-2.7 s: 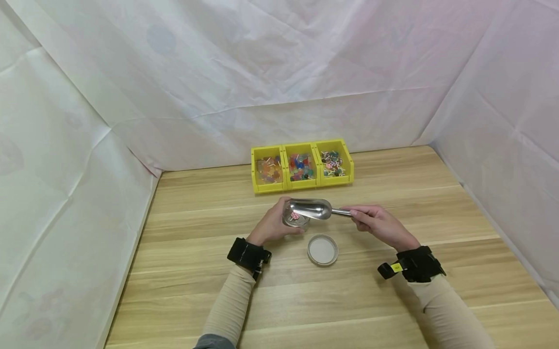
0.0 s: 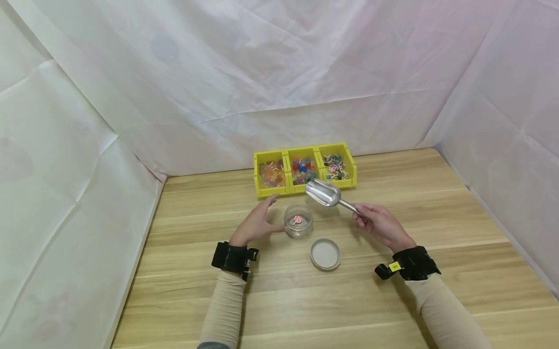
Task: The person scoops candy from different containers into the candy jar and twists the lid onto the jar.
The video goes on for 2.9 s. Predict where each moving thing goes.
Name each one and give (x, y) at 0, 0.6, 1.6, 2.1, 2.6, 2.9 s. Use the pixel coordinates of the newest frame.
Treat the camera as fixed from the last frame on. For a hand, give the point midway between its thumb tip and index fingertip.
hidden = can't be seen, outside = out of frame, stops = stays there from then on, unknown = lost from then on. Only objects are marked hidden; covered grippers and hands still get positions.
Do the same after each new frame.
metal scoop: (325, 194) (323, 193) (319, 188) (314, 182) (313, 179) (312, 178)
left hand: (284, 212) (269, 201) (254, 192) (255, 188) stops
right hand: (354, 208) (352, 207) (345, 201) (336, 194) (330, 188) (327, 187)

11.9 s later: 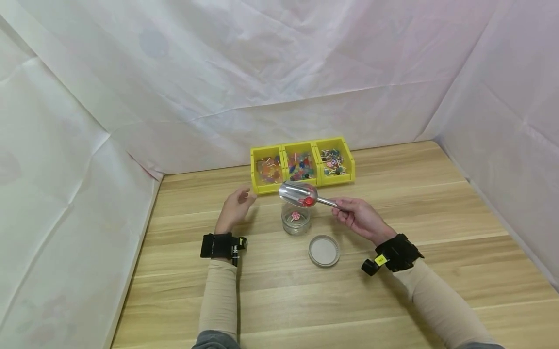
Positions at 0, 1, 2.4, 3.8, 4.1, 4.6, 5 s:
left hand: (251, 192) (254, 194) (285, 213) (302, 214) stops

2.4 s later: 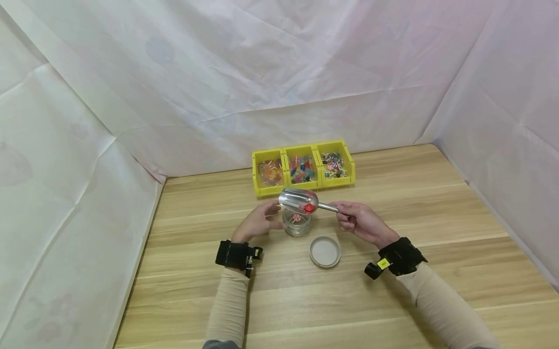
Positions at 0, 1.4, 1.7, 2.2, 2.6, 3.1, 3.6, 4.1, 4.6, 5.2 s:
left hand: (286, 214) (303, 216) stops

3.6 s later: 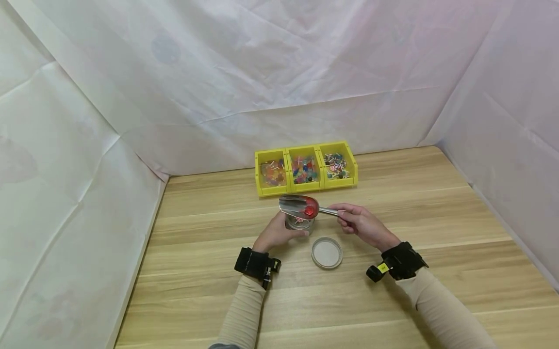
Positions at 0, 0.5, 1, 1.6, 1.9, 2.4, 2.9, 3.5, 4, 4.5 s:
red candy: (310, 211) (309, 212) (309, 212) (308, 214) (308, 214) (306, 213) (306, 213) (306, 213) (306, 212) (298, 224)

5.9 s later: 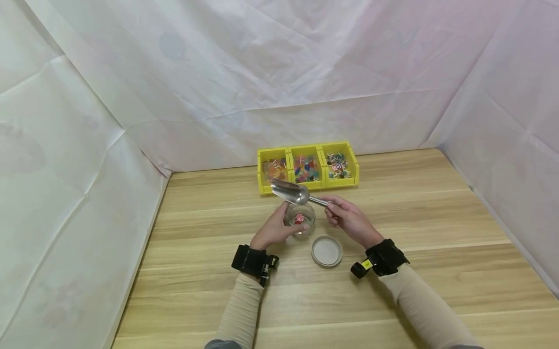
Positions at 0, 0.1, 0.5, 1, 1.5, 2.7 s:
metal scoop: (293, 192) (291, 191) (286, 185) (281, 177) (280, 171) (283, 168)
left hand: (303, 210) (303, 210) (301, 208) (303, 199) (305, 196) (286, 197)
right hand: (323, 202) (321, 201) (316, 196) (308, 192) (302, 190) (305, 204)

